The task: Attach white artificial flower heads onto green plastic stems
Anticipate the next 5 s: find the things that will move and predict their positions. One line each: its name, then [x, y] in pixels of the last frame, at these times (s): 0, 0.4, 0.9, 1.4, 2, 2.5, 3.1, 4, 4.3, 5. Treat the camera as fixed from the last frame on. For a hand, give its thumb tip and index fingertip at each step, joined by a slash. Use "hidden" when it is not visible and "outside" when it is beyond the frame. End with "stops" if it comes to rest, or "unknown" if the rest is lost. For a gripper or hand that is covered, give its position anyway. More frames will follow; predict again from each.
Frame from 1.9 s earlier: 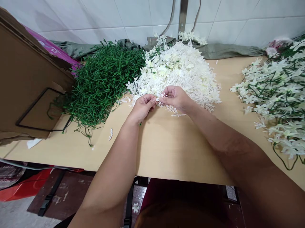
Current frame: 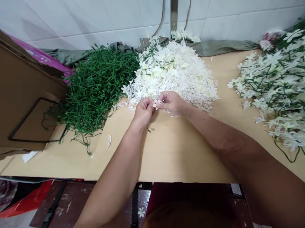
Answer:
green plastic stem: [148, 127] [148, 126] [149, 127] [148, 124] [150, 125] [150, 124] [158, 101] [176, 134] stops
white flower head: [156, 103] [157, 104] [157, 104] [158, 99] [160, 96] [155, 98] [184, 91] [195, 140] stops
left hand: [162, 98]/[153, 106] [162, 99]/[154, 106] [162, 100]/[154, 107] [162, 93]/[156, 103] [164, 93]/[158, 102] [160, 91]/[156, 102] [146, 87]/[145, 91] [161, 98]/[163, 92] [161, 93]/[164, 92] [165, 93]/[160, 92]
right hand: [152, 109]/[160, 102] [154, 111]/[161, 103] [154, 110]/[160, 102] [155, 104]/[160, 97] [161, 97]/[163, 95] [153, 98]/[163, 94] [175, 85]/[181, 89] [175, 94]/[177, 96] [176, 91]/[178, 93] [178, 91]/[180, 93]

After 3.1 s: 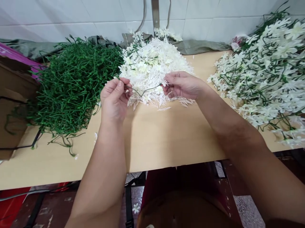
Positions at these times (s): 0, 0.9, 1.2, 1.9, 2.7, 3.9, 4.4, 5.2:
green plastic stem: [142, 94] [163, 126] [163, 126] [163, 126] [163, 126] [163, 126] [163, 126] [152, 124]
white flower head: [164, 83] [180, 129] [180, 129] [180, 129] [180, 129] [180, 129] [180, 129] [166, 129]
white flower head: hidden hidden hidden [148, 89] [154, 92] [152, 90] [154, 92] [160, 94]
left hand: [129, 81]/[130, 85] [147, 94]/[149, 88] [147, 89]/[149, 88] [150, 88]/[145, 87] [156, 93]/[153, 90] [155, 90]/[150, 91] [159, 89]/[154, 95] [155, 114]/[155, 114]
right hand: [158, 79]/[165, 84] [160, 89]/[162, 91] [161, 86]/[162, 88] [162, 87]/[164, 88] [159, 89]/[156, 91] [156, 94]/[153, 88] [153, 93]/[155, 91] [157, 99]/[162, 97]

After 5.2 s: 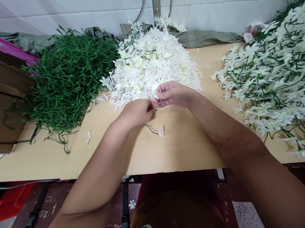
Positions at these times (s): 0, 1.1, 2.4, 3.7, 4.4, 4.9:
green plastic stem: [147, 125] [141, 111] [139, 114] [138, 114] [136, 112] [139, 116]
white flower head: [161, 132] [146, 124] [139, 127] [136, 124] [130, 123] [137, 129]
white flower head: [156, 92] [153, 90] [152, 98] [154, 95] [151, 101] [152, 99]
left hand: [151, 114]/[151, 114] [155, 95]/[151, 94] [157, 100]/[149, 102] [157, 93]/[152, 100] [159, 101]/[149, 105] [158, 97]/[149, 103]
right hand: [153, 98]/[157, 96] [150, 93]/[156, 91] [150, 100]/[155, 96] [148, 97]/[156, 93] [145, 105]/[154, 99] [147, 102]/[154, 95]

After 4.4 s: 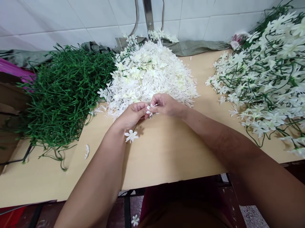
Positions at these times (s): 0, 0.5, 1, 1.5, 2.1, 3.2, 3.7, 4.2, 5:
green plastic stem: [136, 124] [139, 127] [145, 105] hidden hidden hidden hidden hidden hidden
white flower head: [131, 136] [139, 140] [131, 128] hidden hidden hidden hidden hidden hidden
white flower head: [150, 110] [150, 109] [160, 97] hidden hidden hidden hidden hidden hidden
left hand: [158, 110]/[148, 114] [156, 107]/[148, 113] [150, 96]/[146, 109] [151, 101]/[149, 111] [152, 99]/[148, 110] [153, 99]/[149, 111] unknown
right hand: [144, 114]/[152, 108] [146, 112]/[152, 104] [154, 102]/[159, 96] unknown

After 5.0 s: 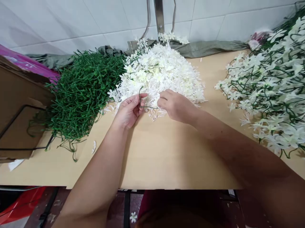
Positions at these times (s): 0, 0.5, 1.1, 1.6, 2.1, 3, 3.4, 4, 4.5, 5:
green plastic stem: [142, 103] [141, 112] [142, 131] [156, 124] [157, 133] [162, 147] stops
left hand: [144, 96]/[147, 96] [135, 89]/[135, 96] [141, 115]/[142, 114] [159, 111]/[158, 112] [166, 118]/[162, 124] [156, 108]/[157, 108] [159, 101]/[151, 104] [154, 100]/[150, 99] [156, 102]/[149, 98] [158, 103]/[150, 96]
right hand: [166, 103]/[160, 109] [161, 113]/[160, 118] [150, 112]/[155, 109] [151, 105]/[160, 104] [157, 101]/[163, 99] [154, 92]/[156, 91] [153, 98]/[156, 96] [149, 100]/[151, 100] [154, 99]/[153, 99] [156, 101]/[153, 102]

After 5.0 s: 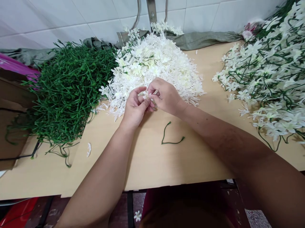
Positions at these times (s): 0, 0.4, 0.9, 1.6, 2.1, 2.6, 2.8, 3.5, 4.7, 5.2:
green plastic stem: [163, 142] [163, 142] [163, 142] [163, 142] [153, 137] [146, 109] [146, 111] [146, 112] [146, 114] [146, 116]
white flower head: [147, 96] [148, 94] [147, 93] [155, 95] [155, 98] [153, 98] [153, 97] [152, 100] [150, 101] [151, 103]
left hand: [156, 97]/[147, 90] [155, 98]/[147, 85] [151, 91]/[146, 96] [170, 122]/[160, 122] [163, 123]/[160, 124] [159, 104]/[151, 106] [156, 104]/[151, 105] [156, 99]/[148, 105] [155, 97]/[148, 106] [156, 97]/[148, 108]
right hand: [153, 95]/[150, 96] [152, 95]/[152, 95] [148, 94]/[152, 90] [147, 93]/[153, 90] [149, 101]/[153, 97] [150, 101]/[155, 96] [150, 100]/[155, 94] [148, 103]/[154, 97] [144, 104]/[153, 98] [146, 105]/[154, 99]

